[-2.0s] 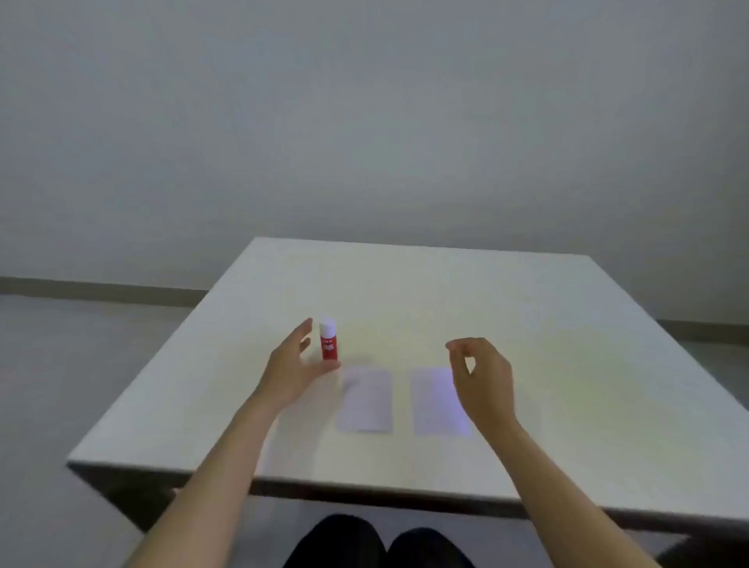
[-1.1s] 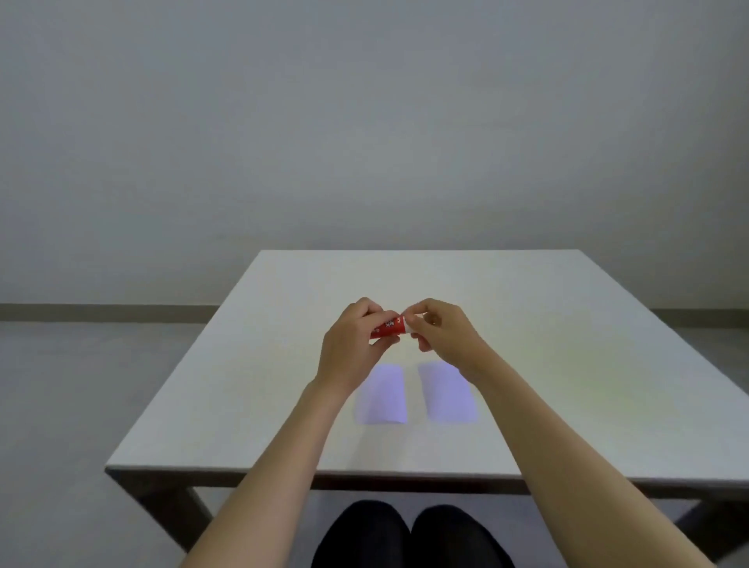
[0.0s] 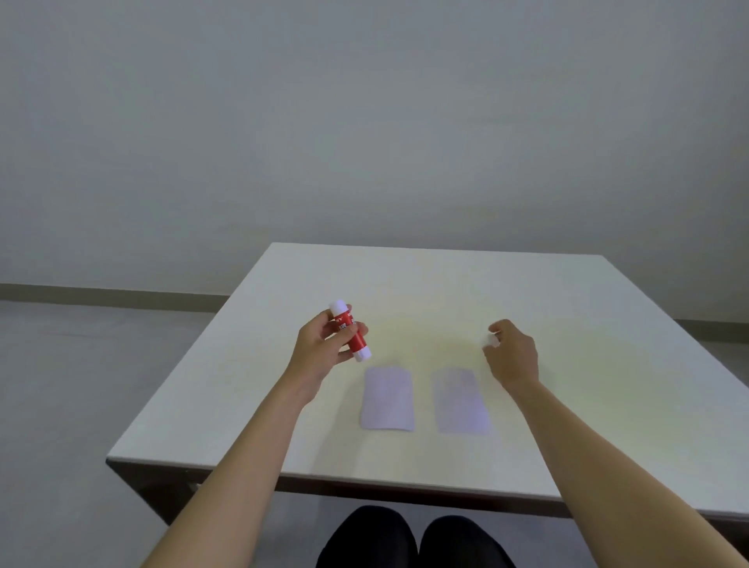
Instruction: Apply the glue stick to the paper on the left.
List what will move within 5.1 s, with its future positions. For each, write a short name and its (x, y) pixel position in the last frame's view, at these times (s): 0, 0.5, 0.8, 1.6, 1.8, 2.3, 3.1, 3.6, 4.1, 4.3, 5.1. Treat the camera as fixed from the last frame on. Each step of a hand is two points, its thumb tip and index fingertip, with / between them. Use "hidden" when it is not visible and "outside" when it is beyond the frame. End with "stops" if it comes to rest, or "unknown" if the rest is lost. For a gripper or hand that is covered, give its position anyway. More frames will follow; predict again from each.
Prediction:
red and white glue stick: (350, 331) (360, 324) (371, 305) (380, 309) (384, 308) (383, 306) (397, 319) (433, 344) (400, 371) (386, 386) (405, 379)
left hand: (354, 325)/(356, 311) (360, 314)/(361, 310) (370, 295)/(365, 300) (379, 301)/(379, 303) (382, 300)/(381, 300) (384, 300)/(384, 296) (395, 316)/(397, 309) (376, 390)/(363, 352) (383, 416)/(381, 361) (386, 417)/(385, 364) (384, 421)/(377, 361)
right hand: (493, 344)/(491, 333) (477, 338)/(491, 303) (381, 323)/(381, 310) (407, 310)/(393, 333) (412, 304)/(395, 337) (405, 310)/(392, 318) (427, 317)/(410, 351) (432, 334)/(431, 341) (391, 371)/(389, 367) (379, 392)/(371, 389) (396, 383)/(390, 379)

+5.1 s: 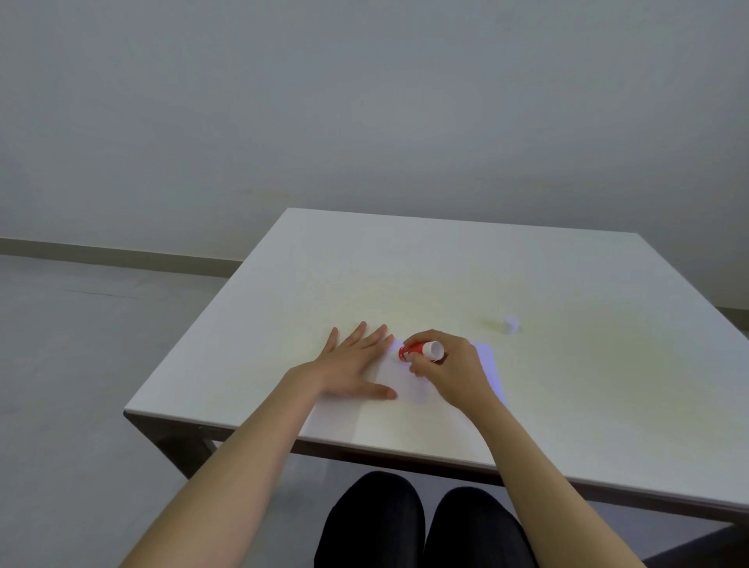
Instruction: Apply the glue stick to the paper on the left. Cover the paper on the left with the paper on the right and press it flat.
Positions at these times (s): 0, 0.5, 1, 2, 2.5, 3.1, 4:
red and white glue stick: (419, 351) (425, 353) (437, 366) (425, 359) (431, 355) (462, 335) (357, 294)
left hand: (396, 392)/(390, 332) (394, 392)/(390, 331) (394, 393)/(390, 331) (395, 394)/(386, 327) (395, 394)/(387, 328) (395, 386)/(383, 324) (360, 290)/(362, 302)
right hand: (410, 355)/(404, 350) (415, 355)/(412, 352) (434, 369)/(425, 365) (423, 359)/(413, 359) (431, 354)/(422, 355) (466, 333)/(457, 326) (397, 386)/(393, 360)

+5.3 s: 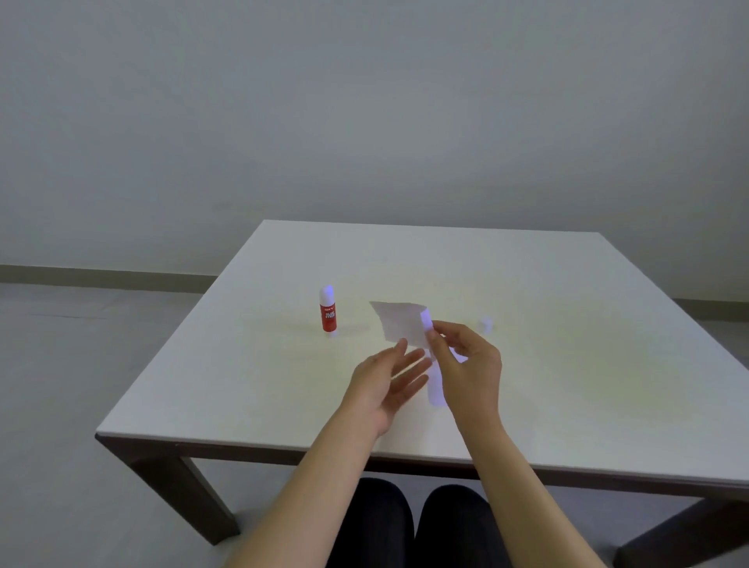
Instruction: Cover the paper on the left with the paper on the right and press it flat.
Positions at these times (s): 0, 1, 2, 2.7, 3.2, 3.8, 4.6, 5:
small white paper sheet: (404, 324) (445, 343) (454, 368) (454, 372) (456, 374) (456, 378) (410, 373) (409, 373)
left hand: (408, 343)/(409, 349) (416, 354)/(403, 337) (427, 375)/(412, 355) (428, 379)/(415, 361) (432, 376)/(436, 350) (463, 412)/(440, 345) (401, 391)/(400, 343) (404, 397)/(398, 339)
right hand: (429, 328)/(423, 325) (472, 356)/(468, 362) (480, 374)/(479, 382) (488, 380)/(484, 387) (490, 383)/(486, 380) (494, 380)/(487, 379) (389, 393)/(409, 354) (382, 413)/(401, 361)

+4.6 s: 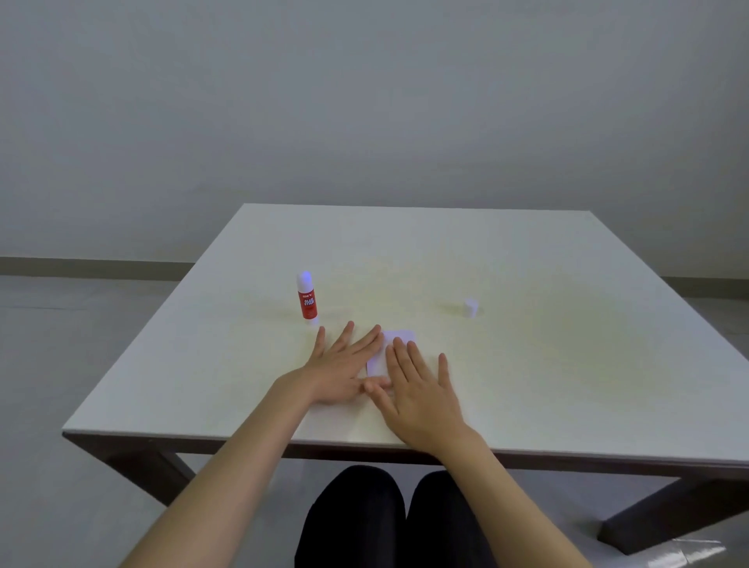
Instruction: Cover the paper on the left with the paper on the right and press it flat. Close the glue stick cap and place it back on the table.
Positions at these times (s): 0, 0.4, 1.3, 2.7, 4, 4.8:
red and white glue stick: (308, 299) (308, 299) (308, 299) (308, 299) (361, 301) (366, 289)
left hand: (384, 378)/(384, 329) (387, 385)/(382, 325) (383, 393)/(384, 326) (310, 310)/(316, 315) (372, 299)/(378, 285) (382, 282)/(379, 265)
right hand: (370, 382)/(392, 340) (361, 402)/(383, 348) (371, 402)/(385, 352) (388, 365)/(404, 315) (361, 335)/(371, 327) (349, 314)/(360, 318)

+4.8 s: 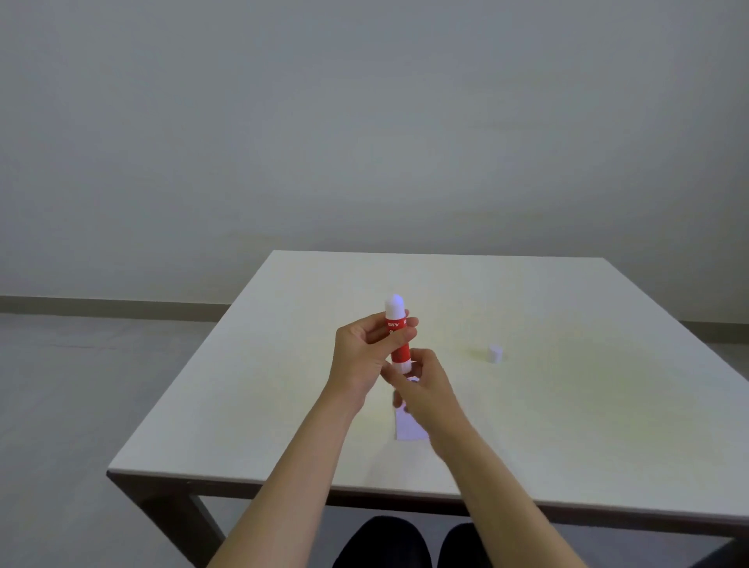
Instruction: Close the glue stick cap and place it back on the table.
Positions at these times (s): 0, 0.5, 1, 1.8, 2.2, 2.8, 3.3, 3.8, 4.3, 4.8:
red and white glue stick: (399, 335) (411, 340) (410, 350) (400, 354) (376, 352) (374, 357) (386, 376) (381, 373) (354, 329) (364, 345)
small white glue cap: (495, 354) (495, 354) (495, 354) (495, 354) (495, 354) (422, 354) (408, 372) (406, 366) (353, 308) (364, 328)
left hand: (415, 329)/(412, 313) (427, 338)/(424, 320) (428, 345)/(424, 333) (416, 341)/(403, 337) (393, 352)/(380, 346) (385, 362)/(388, 339) (401, 381)/(404, 360) (399, 378)/(401, 356) (364, 322)/(355, 325) (375, 353)/(362, 349)
right hand: (383, 358)/(391, 363) (393, 368)/(414, 371) (391, 381)/(408, 384) (393, 382)/(411, 384) (411, 362)/(428, 342) (425, 362)/(423, 347) (406, 356)/(423, 383) (395, 361)/(406, 359) (441, 386)/(427, 404) (452, 403)/(440, 410)

